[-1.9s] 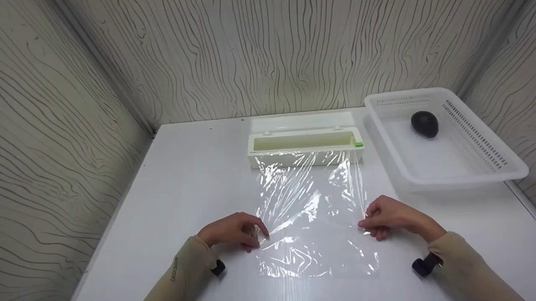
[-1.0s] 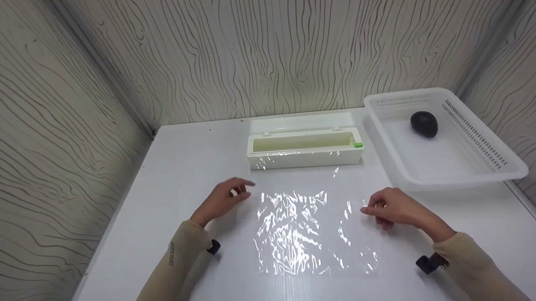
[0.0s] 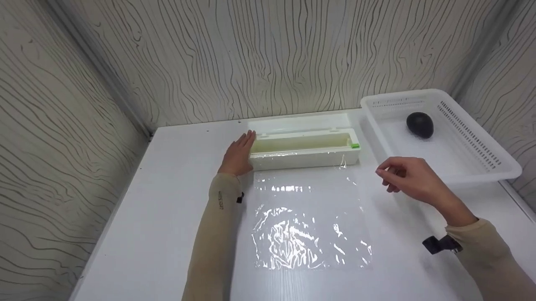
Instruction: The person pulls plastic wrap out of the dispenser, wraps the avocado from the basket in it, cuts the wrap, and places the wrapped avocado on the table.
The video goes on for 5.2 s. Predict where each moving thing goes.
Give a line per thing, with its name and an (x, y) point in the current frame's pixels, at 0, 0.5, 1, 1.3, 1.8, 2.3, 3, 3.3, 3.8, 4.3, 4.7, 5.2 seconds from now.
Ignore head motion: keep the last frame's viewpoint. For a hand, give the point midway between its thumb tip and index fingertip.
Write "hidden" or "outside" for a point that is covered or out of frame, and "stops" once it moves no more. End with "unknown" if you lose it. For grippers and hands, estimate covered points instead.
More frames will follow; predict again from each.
dark avocado: (420, 125) (420, 125) (420, 125) (420, 125) (420, 125) (417, 125) (413, 127) (416, 132) (416, 134) (417, 132) (418, 114) (403, 101)
right hand: (383, 182) (410, 144) (427, 106) (432, 107) (421, 119) (419, 130) (413, 132) (414, 139) (415, 142) (415, 139) (414, 123) (397, 110)

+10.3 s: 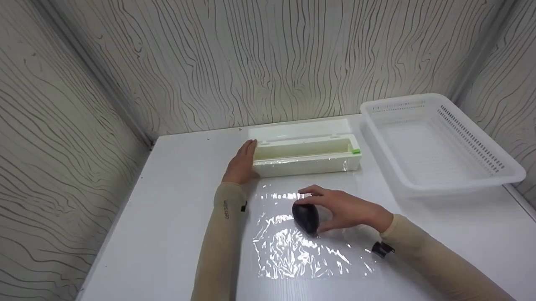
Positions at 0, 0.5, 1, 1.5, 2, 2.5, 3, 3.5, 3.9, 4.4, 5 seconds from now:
clear plastic wrap sheet: (311, 226) (311, 226) (311, 226) (311, 226) (312, 225) (311, 225) (311, 225) (311, 223) (310, 220) (309, 212) (308, 209)
left hand: (264, 165) (265, 164) (253, 170) (267, 265) (268, 279) (264, 277) (269, 276) (269, 273) (266, 266) (265, 244) (265, 224)
right hand: (313, 225) (327, 218) (354, 222) (375, 262) (376, 280) (377, 277) (376, 274) (376, 272) (377, 265) (372, 236) (369, 219)

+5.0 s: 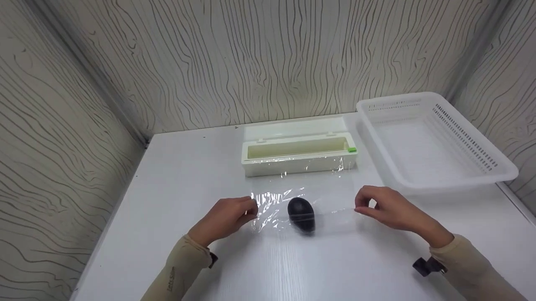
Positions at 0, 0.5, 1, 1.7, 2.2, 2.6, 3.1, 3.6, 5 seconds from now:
left hand: (260, 223) (260, 216) (261, 214) (263, 216) (264, 215) (265, 214) (265, 221) (264, 221) (280, 235)
right hand: (364, 217) (360, 211) (356, 210) (353, 213) (353, 211) (351, 211) (352, 215) (352, 216) (316, 226)

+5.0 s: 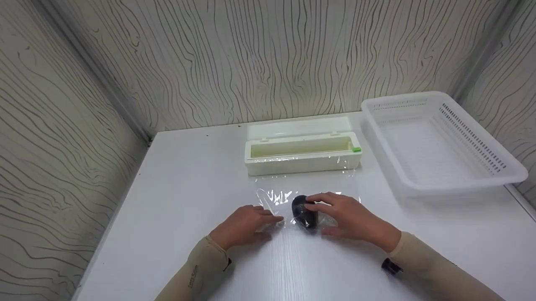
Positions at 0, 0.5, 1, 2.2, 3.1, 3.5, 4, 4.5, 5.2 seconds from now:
dark avocado: (305, 212) (305, 209) (306, 204) (304, 195) (304, 189) stops
clear plastic wrap sheet: (304, 203) (303, 201) (304, 198) (299, 189) (301, 185) (306, 185) (306, 183) stops
left hand: (283, 235) (279, 231) (279, 226) (276, 195) (296, 193) (306, 201) (305, 197) (307, 196) (298, 192)
right hand: (320, 226) (316, 222) (317, 215) (316, 199) (316, 191) (317, 189) (320, 186) (320, 187) (318, 195)

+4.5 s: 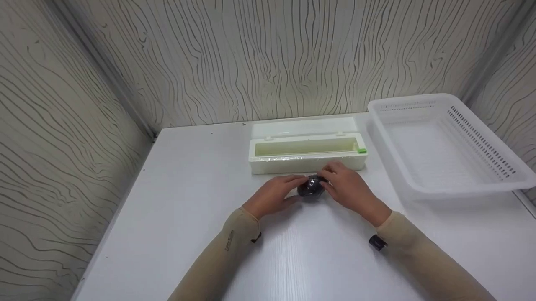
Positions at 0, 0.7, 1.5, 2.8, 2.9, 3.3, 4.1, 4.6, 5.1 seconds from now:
clear plastic wrap sheet: (309, 183) (306, 183) (297, 183) (311, 182) stops
left hand: (311, 196) (301, 192) (269, 183) (314, 191) (314, 190) (314, 193) (314, 189) stops

